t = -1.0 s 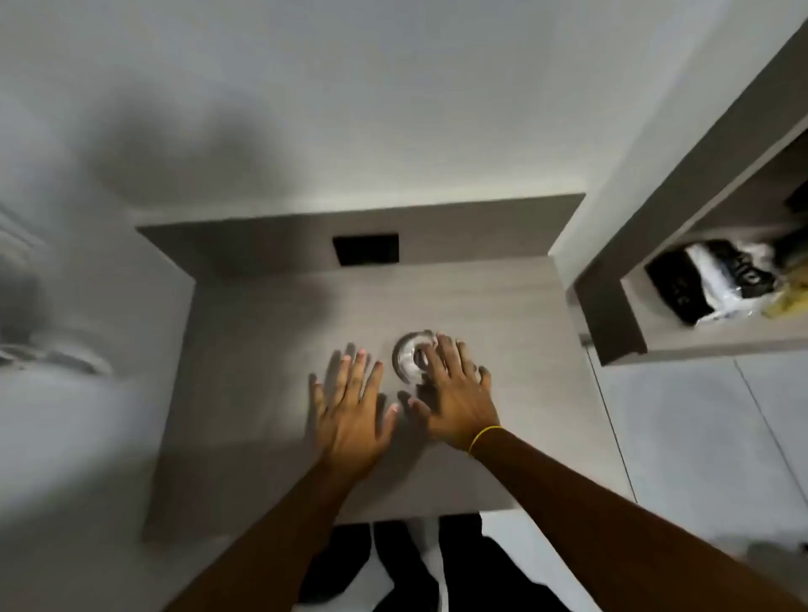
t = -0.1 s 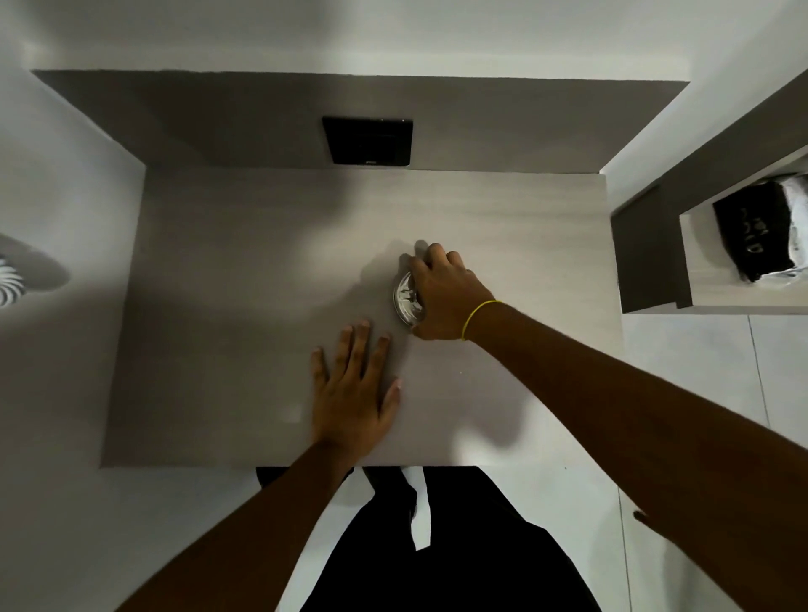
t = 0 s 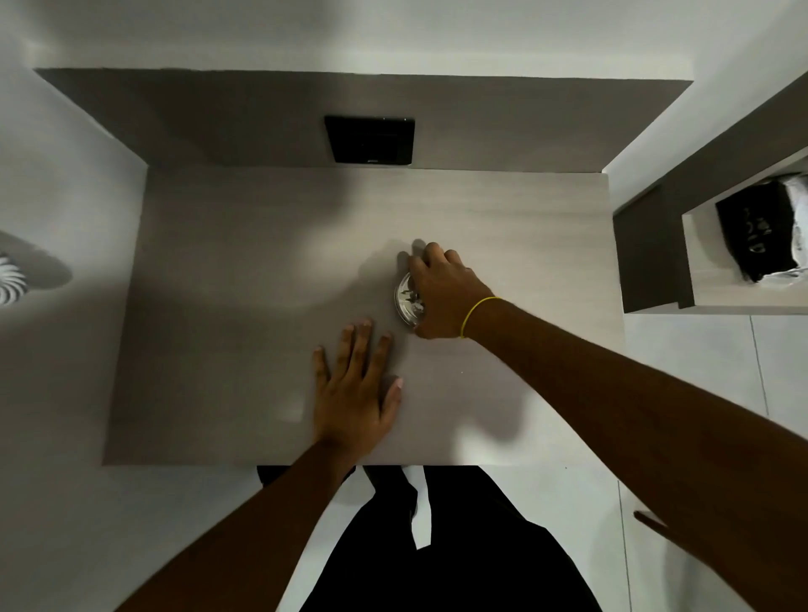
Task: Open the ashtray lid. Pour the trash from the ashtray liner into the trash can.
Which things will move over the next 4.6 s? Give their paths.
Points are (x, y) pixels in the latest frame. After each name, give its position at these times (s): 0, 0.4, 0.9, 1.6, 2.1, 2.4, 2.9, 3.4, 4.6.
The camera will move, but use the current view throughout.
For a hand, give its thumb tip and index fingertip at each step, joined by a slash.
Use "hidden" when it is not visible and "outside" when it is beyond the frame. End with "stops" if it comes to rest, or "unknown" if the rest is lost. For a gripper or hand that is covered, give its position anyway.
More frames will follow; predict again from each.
round metal ashtray lid: (423, 298) (425, 301) (516, 295) (526, 298) stops
round metal ashtray liner bowl: hidden hidden (429, 299) (429, 299) (429, 299) (427, 301) (361, 356) (249, 554) hidden
left hand: (396, 378)/(380, 332) (396, 380)/(380, 332) (396, 379)/(378, 333) (394, 380)/(377, 333) (393, 380)/(378, 334) (394, 382)/(379, 333) (343, 425)/(311, 387) (285, 597)/(261, 571) (321, 601)/(296, 583)
right hand: (416, 334)/(416, 266) (416, 345)/(408, 266) (491, 332)/(512, 263) (506, 327)/(527, 266) (454, 288)/(462, 251) (453, 291)/(441, 275) (395, 344)/(364, 328) (265, 552)/(238, 518) (303, 465)/(274, 477)

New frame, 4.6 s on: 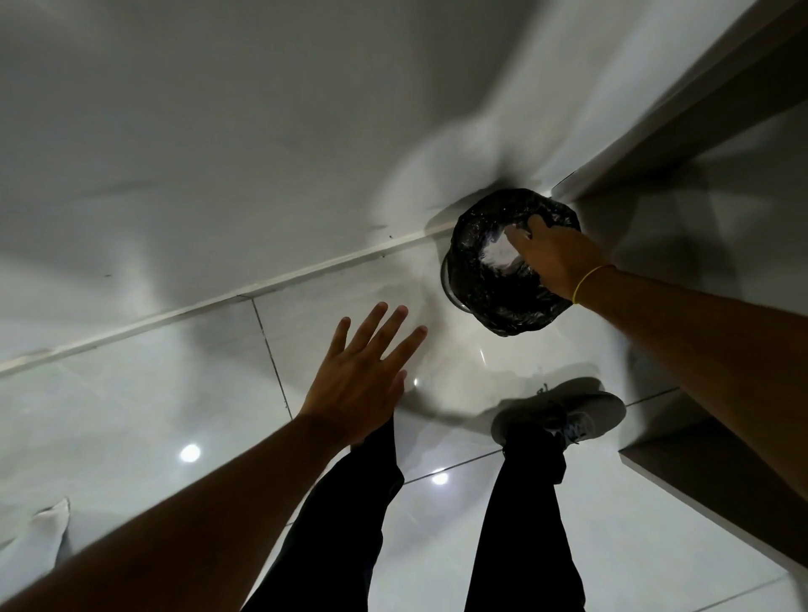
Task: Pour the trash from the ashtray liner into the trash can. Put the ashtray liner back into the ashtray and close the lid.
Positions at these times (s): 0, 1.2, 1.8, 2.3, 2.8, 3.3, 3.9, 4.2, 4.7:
round metal ashtray liner bowl: hidden (624, 260) hidden outside outside outside outside outside hidden
left hand: (404, 372)/(416, 323) (454, 356)/(459, 307) unknown
right hand: (551, 266)/(511, 229) (628, 283)/(648, 260) unknown

